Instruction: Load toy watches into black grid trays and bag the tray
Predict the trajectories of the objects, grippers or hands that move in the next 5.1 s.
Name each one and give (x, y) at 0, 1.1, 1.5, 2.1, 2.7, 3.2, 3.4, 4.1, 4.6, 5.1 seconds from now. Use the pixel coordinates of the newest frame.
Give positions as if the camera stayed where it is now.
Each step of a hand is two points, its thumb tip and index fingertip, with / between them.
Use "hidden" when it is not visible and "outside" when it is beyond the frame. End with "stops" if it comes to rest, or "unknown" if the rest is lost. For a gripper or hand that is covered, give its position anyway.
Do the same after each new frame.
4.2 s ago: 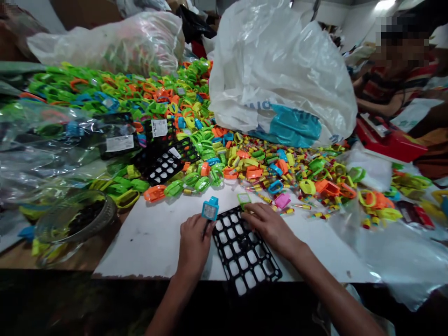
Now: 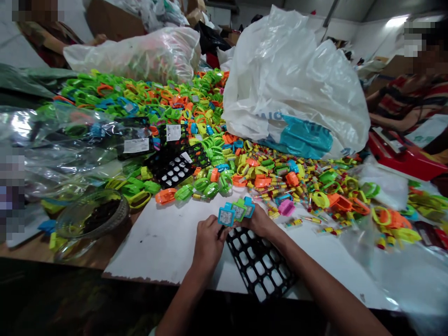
black grid tray: (258, 259) (254, 253) (254, 257) (250, 257) (252, 255) (253, 254) (253, 256) (253, 257) (253, 257) (250, 248)
blue toy watch: (226, 216) (220, 212) (221, 212) (220, 213) (219, 212) (219, 211) (219, 212) (219, 214) (219, 215) (212, 211)
orange toy watch: (292, 180) (292, 180) (260, 195) (255, 201) stops
pink toy watch: (286, 207) (286, 207) (286, 207) (286, 207) (281, 208) (278, 209) (279, 196) (271, 198) (262, 201) (257, 193)
left hand: (228, 228)/(228, 229) (226, 224)/(225, 227) (226, 224)/(227, 224) (225, 223)/(225, 226) (226, 222)/(224, 229) (226, 223)/(224, 230) (226, 223)/(224, 228) (227, 223)/(226, 227) (227, 224)/(225, 227) (222, 223)/(220, 225)
right hand: (232, 224)/(229, 214) (300, 190)/(301, 186) (250, 211)/(249, 209) (251, 215)/(244, 205) (299, 231)/(295, 233) (284, 224)/(283, 224) (262, 208)/(263, 207) (257, 209)/(254, 200) (256, 210)/(249, 202) (314, 195)/(302, 184)

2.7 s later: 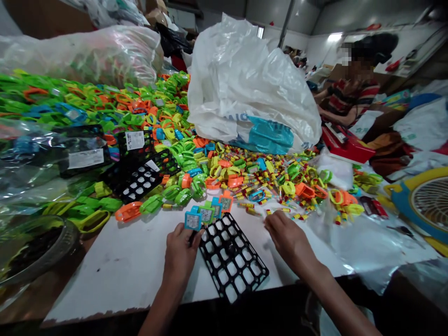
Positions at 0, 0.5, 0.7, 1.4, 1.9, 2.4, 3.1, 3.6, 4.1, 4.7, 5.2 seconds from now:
pink toy watch: (248, 206) (248, 207) (248, 194) (241, 197) (233, 202) (229, 194) stops
yellow toy watch: hidden hidden hidden hidden hidden hidden (232, 224) (208, 232) (214, 234) (208, 230) (204, 227)
left hand: (202, 229)/(201, 237) (202, 230)/(200, 238) (201, 230)/(201, 235) (203, 230)/(202, 234) (202, 231)/(202, 234) (197, 230)/(196, 233) (200, 231)/(200, 232) (194, 237)/(200, 237) stops
right hand: (271, 224)/(268, 227) (258, 221)/(258, 220) (236, 209)/(238, 207) (232, 210)/(229, 202) (231, 211)/(224, 204) (283, 189)/(271, 180) (222, 232)/(223, 230) (206, 243)/(203, 241) (203, 244)/(204, 235) (208, 242)/(200, 241) (249, 209)/(247, 206)

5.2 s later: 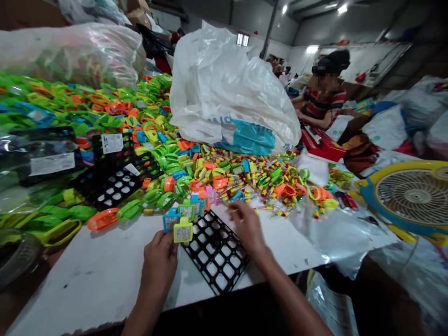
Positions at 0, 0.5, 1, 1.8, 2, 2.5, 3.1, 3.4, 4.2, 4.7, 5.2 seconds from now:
orange toy watch: (281, 190) (275, 187) (205, 219) (191, 220) stops
green toy watch: hidden hidden hidden (248, 193) (251, 187) (208, 218) (201, 213) stops
blue toy watch: hidden hidden hidden (245, 167) (245, 167) (245, 167) (245, 167) (254, 169) (222, 205) (216, 212) (214, 211)
left hand: (176, 241)/(179, 242) (192, 245)/(188, 243) (190, 244)/(190, 240) stops
right hand: (232, 210)/(230, 207) (267, 194)/(268, 200) (200, 234)/(199, 234) (256, 202)/(260, 199) (247, 203)/(250, 204) (210, 227)/(204, 219) (243, 183)/(244, 180) (246, 184)/(247, 186) (214, 220)/(210, 218) (214, 222)/(208, 218) (223, 209)/(219, 208)

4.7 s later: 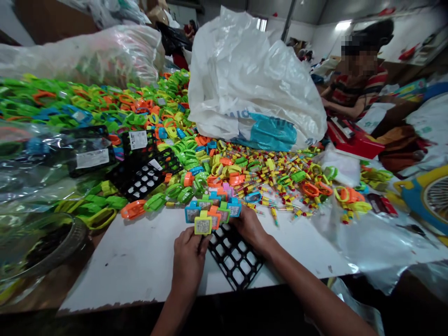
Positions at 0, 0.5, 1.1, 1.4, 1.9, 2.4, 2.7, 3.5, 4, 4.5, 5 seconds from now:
black grid tray: (233, 249) (235, 252) (235, 251) (236, 251) (236, 249) (233, 253) (232, 251) (235, 246) (235, 244) (224, 246) (224, 251)
blue toy watch: (192, 213) (191, 214) (191, 213) (192, 212) (192, 212) (188, 213) (187, 213) (193, 205) (193, 204) (181, 201) (182, 203)
blue toy watch: (234, 208) (232, 208) (218, 203) stops
yellow toy watch: hidden hidden (265, 177) (250, 194) (241, 200) (229, 197) stops
yellow toy watch: hidden hidden hidden hidden hidden hidden hidden (223, 226) (213, 228) (196, 233) (196, 233)
orange toy watch: (237, 179) (237, 179) (237, 179) (237, 179) (237, 179) (237, 179) (237, 179) (237, 179) (237, 179) (237, 179) (252, 215)
left hand: (209, 235)/(207, 231) (208, 236)/(207, 231) (208, 236)/(207, 231) (208, 235)/(207, 230) (208, 236)/(207, 231) (205, 236)/(203, 233) (203, 235)/(203, 231) (202, 232)/(206, 228) (199, 234)/(205, 229) (192, 233)/(196, 229) (201, 243)/(201, 238)
right hand: (231, 217)/(224, 213) (240, 205)/(236, 203) (256, 191)/(257, 194) (237, 207)/(237, 211) (237, 213)/(229, 211) (235, 211)/(227, 211) (252, 172)/(246, 171) (214, 240)/(209, 236) (213, 239)/(205, 239) (259, 181)/(253, 179) (233, 225)/(233, 221)

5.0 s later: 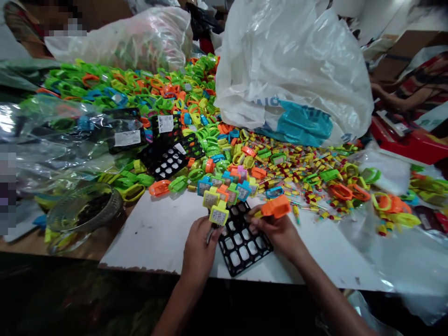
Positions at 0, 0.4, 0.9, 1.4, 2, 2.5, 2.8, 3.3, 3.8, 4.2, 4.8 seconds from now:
orange toy watch: (276, 207) (237, 210) (232, 212) (233, 211) (237, 211) (231, 211) (240, 219) (241, 212) (231, 213) stops
blue toy watch: (274, 192) (274, 192) (274, 192) (274, 192) (274, 192) (274, 192) (274, 192) (274, 192) (274, 192) (274, 192) (257, 203)
right hand: (254, 215)/(254, 211) (228, 218)/(227, 217) (229, 220)/(225, 214) (230, 220)/(225, 216) (229, 218)/(225, 216) (228, 218)/(224, 217) (233, 220)/(230, 221) (232, 219)/(230, 219) (230, 221)/(223, 216) (289, 194)/(283, 191) (250, 216)/(251, 212)

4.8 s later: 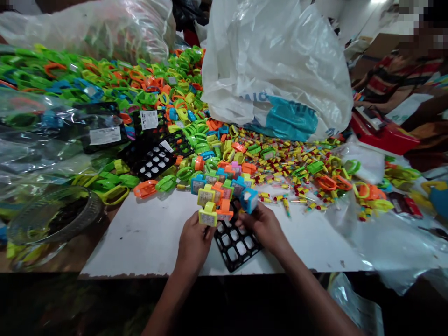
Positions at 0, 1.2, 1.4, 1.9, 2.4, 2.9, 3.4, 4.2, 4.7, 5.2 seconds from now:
blue toy watch: (249, 200) (251, 205) (251, 204) (245, 204) (247, 201) (237, 208) (233, 207) (229, 210) stops
orange toy watch: (249, 168) (249, 168) (249, 168) (249, 168) (249, 168) (249, 168) (249, 168) (252, 159) (253, 195) (239, 205)
left hand: (216, 223)/(217, 221) (213, 225)/(218, 222) (213, 225)/(217, 222) (214, 225)/(218, 221) (215, 224)/(218, 220) (214, 224)/(218, 221) (198, 217)/(197, 204) (243, 190)/(241, 169) (242, 188)/(241, 167) (244, 192)/(240, 169)
right hand: (242, 213)/(243, 209) (238, 214)/(236, 211) (239, 213)/(237, 210) (238, 213)/(233, 209) (239, 212)/(235, 208) (235, 216)/(230, 211) (236, 215)/(230, 211) (267, 167)/(262, 167) (237, 208)/(235, 210) (236, 210)/(232, 211)

